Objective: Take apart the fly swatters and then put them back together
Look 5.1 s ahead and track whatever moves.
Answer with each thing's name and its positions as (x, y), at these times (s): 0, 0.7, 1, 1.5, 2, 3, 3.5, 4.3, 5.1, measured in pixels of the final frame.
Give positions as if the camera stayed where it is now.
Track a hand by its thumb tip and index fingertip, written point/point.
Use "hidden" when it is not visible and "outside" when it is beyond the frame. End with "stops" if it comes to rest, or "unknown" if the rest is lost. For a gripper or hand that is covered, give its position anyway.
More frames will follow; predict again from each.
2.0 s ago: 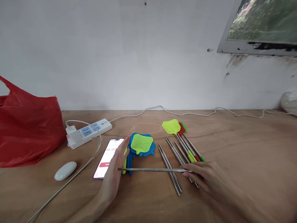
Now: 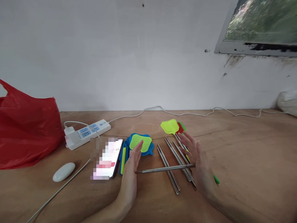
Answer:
telescopic metal rod: (165, 168) (166, 169) (165, 169) (167, 169) (164, 168) (170, 157) (173, 163) (173, 163) hidden
lime green swatter head: (170, 126) (170, 126) (170, 126) (170, 126) (170, 126) (170, 126) (170, 126) (167, 119) (165, 115)
telescopic metal rod: (181, 143) (181, 143) (181, 143) (181, 143) (181, 143) (181, 143) (180, 142) (182, 138) (180, 136)
lime green handle grip: (192, 163) (192, 163) (192, 163) (192, 163) (192, 163) (192, 163) (192, 163) (203, 168) (200, 166)
left hand: (131, 150)/(142, 142) (155, 172)/(147, 184) (151, 173)/(144, 182) (155, 175)/(151, 181) (149, 172)/(147, 177) (146, 168)/(149, 170) (151, 177)/(158, 176) (153, 183)/(165, 177) (158, 185)/(165, 173)
right hand: (198, 140)/(182, 132) (174, 156)/(192, 167) (178, 163)/(183, 172) (176, 165)/(179, 177) (176, 168)/(174, 176) (176, 162)/(174, 164) (183, 148)/(185, 149) (186, 143)/(185, 141) (180, 137)/(180, 141)

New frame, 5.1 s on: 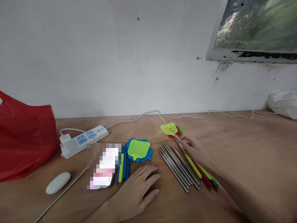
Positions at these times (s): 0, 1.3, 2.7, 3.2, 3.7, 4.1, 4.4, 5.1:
lime green swatter head: (162, 119) (151, 129) (129, 156) (133, 145) (142, 149) (144, 149) (141, 147) (144, 149)
telescopic metal rod: (178, 139) (173, 143) (175, 154) (175, 153) (174, 154) stops
lime green handle grip: (195, 168) (199, 176) (205, 157) (202, 161) (201, 165) stops
left hand: (157, 191)/(165, 179) (142, 168)/(148, 166) (128, 145)/(129, 147) (124, 150)/(123, 147) (132, 158)/(141, 149) (143, 165)/(148, 155) (141, 161)/(143, 154) (142, 162)/(140, 153)
right hand: (178, 141)/(178, 145) (176, 148)/(173, 147) (175, 154)/(171, 157) (172, 152)/(172, 156) (171, 154)/(171, 158) stops

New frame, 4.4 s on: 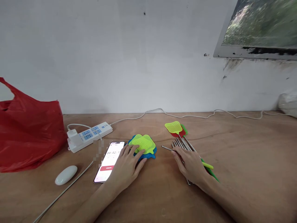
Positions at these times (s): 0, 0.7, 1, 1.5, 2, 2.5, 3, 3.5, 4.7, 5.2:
lime green swatter head: (145, 144) (148, 146) (151, 147) stops
telescopic metal rod: (178, 153) (177, 153) (179, 152) (163, 163) (161, 157) (158, 163) (155, 154) (156, 157) (158, 175) (158, 175)
lime green handle grip: (207, 165) (206, 165) (209, 161) (196, 162) (177, 154) (179, 154) (182, 153) (185, 153) (157, 165) (132, 154)
left hand: (145, 158)/(147, 152) (145, 159)/(143, 150) (144, 159)/(144, 149) (149, 165)/(151, 164) (143, 159)/(145, 161) (149, 165)/(147, 168) (139, 155)/(139, 159) (143, 160)/(142, 164) (151, 170)/(151, 170) (132, 155)/(128, 162)
right hand: (174, 153)/(173, 156) (174, 152)/(173, 157) (177, 154)/(173, 154) (169, 165)/(160, 158) (170, 157)/(175, 158) (167, 163)/(165, 161) (174, 154)/(178, 160) (183, 152)/(178, 149) (164, 165)/(163, 162) (165, 156)/(163, 161)

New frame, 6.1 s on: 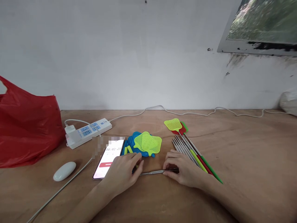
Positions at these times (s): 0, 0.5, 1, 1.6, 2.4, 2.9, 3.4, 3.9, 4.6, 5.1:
telescopic metal rod: (157, 172) (159, 167) (158, 168) (162, 172) (165, 169) (163, 171) (161, 171) (160, 172) (162, 171) (160, 169)
left hand: (140, 161)/(138, 168) (150, 171)/(146, 176) (146, 173)/(140, 180) (148, 176)/(140, 185) (149, 175)/(148, 180) (142, 174)/(141, 184) (148, 179)/(145, 184) (142, 174)/(136, 184) (136, 178)/(133, 185) (118, 152)/(124, 159)
right hand: (164, 172)/(166, 172) (165, 167)/(163, 169) (167, 168)/(170, 172) (173, 171)/(179, 175) (170, 171)/(173, 174) (171, 173)/(175, 176) (173, 173)/(174, 174) (180, 172)/(181, 175) (188, 169)/(189, 170) (198, 166)/(203, 174)

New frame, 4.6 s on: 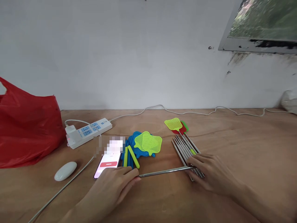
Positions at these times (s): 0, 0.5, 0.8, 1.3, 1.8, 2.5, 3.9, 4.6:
telescopic metal rod: (162, 172) (160, 169) (165, 173) (167, 178) (165, 180) (173, 156) hidden hidden
left hand: (136, 178)/(134, 185) (118, 152)/(124, 159) (136, 153)/(143, 158) (149, 151)/(156, 155) (148, 151)/(155, 152) (146, 153)/(147, 148) (145, 163)/(149, 164) (146, 165)/(150, 167)
right hand: (188, 169)/(190, 170) (199, 166)/(204, 174) (192, 173)/(197, 181) (173, 181)/(176, 187) (166, 183)/(169, 188) (175, 160)/(173, 164) (189, 144)/(190, 144) (187, 148)/(190, 150)

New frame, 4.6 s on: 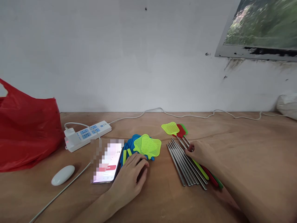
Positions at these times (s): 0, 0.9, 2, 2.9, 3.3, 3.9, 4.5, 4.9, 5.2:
lime green swatter head: (170, 128) (154, 127) (158, 127) (150, 127) (141, 141) (142, 162) (132, 157) (134, 149) (138, 148)
metal rod with lime green grip: (191, 157) (178, 157) (182, 154) (181, 152) (183, 155) (187, 163) (188, 161) stops
left hand: (145, 168)/(149, 171) (146, 170)/(150, 172) (146, 170)/(150, 173) (144, 166)/(150, 165) (136, 158)/(145, 151) (134, 161)/(143, 162) (132, 143)/(130, 144) (131, 148)/(128, 146) (132, 147)/(135, 148)
right hand: (186, 151)/(190, 154) (168, 160)/(178, 162) (181, 160)/(184, 159) (177, 149)/(179, 155) (175, 153)/(170, 154) (171, 162)/(170, 166) (177, 157)/(174, 160) stops

